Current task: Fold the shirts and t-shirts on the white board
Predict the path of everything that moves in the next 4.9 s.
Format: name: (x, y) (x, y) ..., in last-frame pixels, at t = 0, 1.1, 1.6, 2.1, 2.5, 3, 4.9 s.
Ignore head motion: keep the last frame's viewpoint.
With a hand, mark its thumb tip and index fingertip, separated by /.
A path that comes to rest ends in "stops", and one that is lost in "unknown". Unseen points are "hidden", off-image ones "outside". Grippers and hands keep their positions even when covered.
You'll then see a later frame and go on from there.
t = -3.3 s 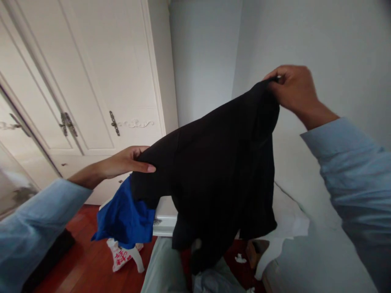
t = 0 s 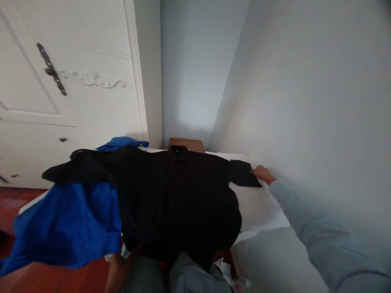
black collared shirt: (180, 199) (179, 208) (180, 203) (182, 211) (181, 219) stops
right hand: (248, 171)/(252, 172) (234, 195)/(229, 192) (229, 242)/(228, 233) (249, 279)/(243, 272) (246, 262)/(252, 273) (243, 252)/(233, 247) (253, 171)/(253, 168)

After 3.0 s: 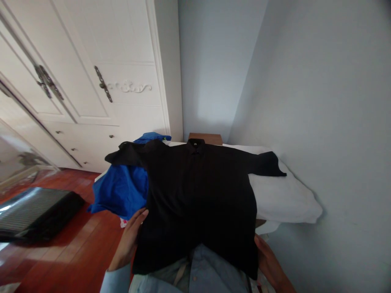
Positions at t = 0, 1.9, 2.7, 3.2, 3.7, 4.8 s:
left hand: (152, 209)/(152, 208) (229, 164)/(225, 155) (228, 168)/(225, 160) (228, 168)/(226, 161) unknown
right hand: (254, 234)/(245, 230) (271, 162)/(272, 159) (281, 147)/(280, 145) (275, 148)/(275, 148) (242, 144)/(240, 138) (224, 157)/(226, 151)

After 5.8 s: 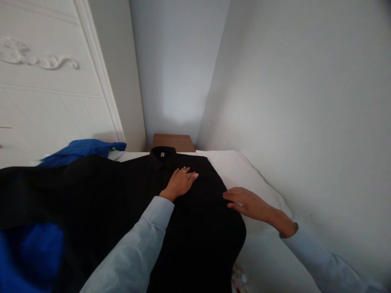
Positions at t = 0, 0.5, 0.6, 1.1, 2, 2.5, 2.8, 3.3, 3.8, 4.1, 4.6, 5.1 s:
black collared shirt: (174, 232) (174, 232) (174, 233) (172, 235) (171, 229) (171, 230) (169, 233) (170, 244) (173, 225) (172, 223) (174, 227) (174, 227)
left hand: (196, 175)/(195, 173) (188, 175)/(193, 173) (189, 175)/(193, 174) (186, 171)/(192, 170) (172, 173)/(179, 167) (179, 180)/(183, 174) (176, 179)/(182, 173) (178, 181)/(180, 174) outside outside unknown
right hand: (227, 206)/(219, 197) (218, 205)/(214, 209) (221, 208)/(217, 212) (198, 214)/(191, 204) (189, 180)/(181, 180) (196, 186)/(185, 181) (203, 205)/(194, 205) (211, 218)/(204, 220) (210, 220)/(205, 218) (211, 221)/(205, 218) (211, 221)/(205, 218) (152, 181)/(145, 176)

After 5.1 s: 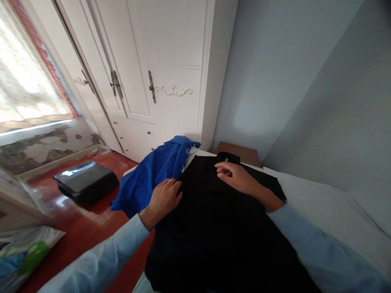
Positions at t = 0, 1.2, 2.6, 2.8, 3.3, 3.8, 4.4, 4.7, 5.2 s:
black collared shirt: (223, 224) hidden (223, 224) (222, 230) (222, 225) (219, 224) (227, 232) (232, 234) (223, 233)
left hand: (180, 191)/(182, 185) (212, 187)/(209, 176) (167, 215)/(165, 202) (161, 228)/(158, 219) (146, 235)/(150, 238) (158, 254)/(157, 256) (159, 260)/(160, 253) (169, 238)/(169, 227) (168, 220)/(167, 224)

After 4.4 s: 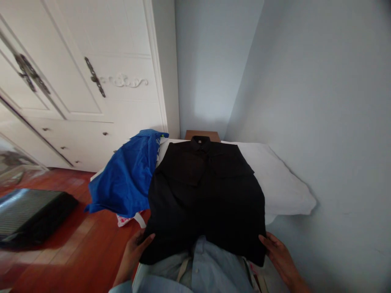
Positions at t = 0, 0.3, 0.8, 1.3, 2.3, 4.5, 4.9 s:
left hand: (155, 233)/(154, 232) (158, 212)/(156, 208) (154, 199)/(154, 205) (146, 206)/(147, 208) (162, 227)/(151, 221) (156, 233)/(158, 230) unknown
right hand: (260, 235)/(257, 232) (251, 243)/(254, 246) (172, 163)/(169, 156) (172, 162)/(172, 155) (204, 151)/(204, 149) (257, 238)/(258, 236) (260, 240)/(256, 239)

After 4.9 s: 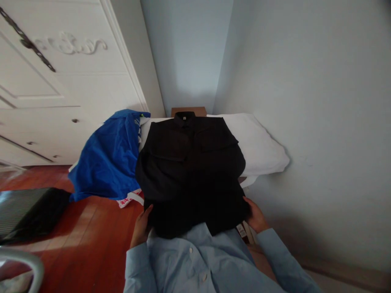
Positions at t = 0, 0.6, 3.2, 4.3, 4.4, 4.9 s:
black collared shirt: (191, 171) (191, 166) (189, 162) (187, 142) stops
right hand: (242, 197)/(239, 197) (231, 201)/(228, 195) (274, 150)/(263, 152) (213, 117)/(215, 116) (215, 114)/(216, 114) (200, 117)/(193, 110)

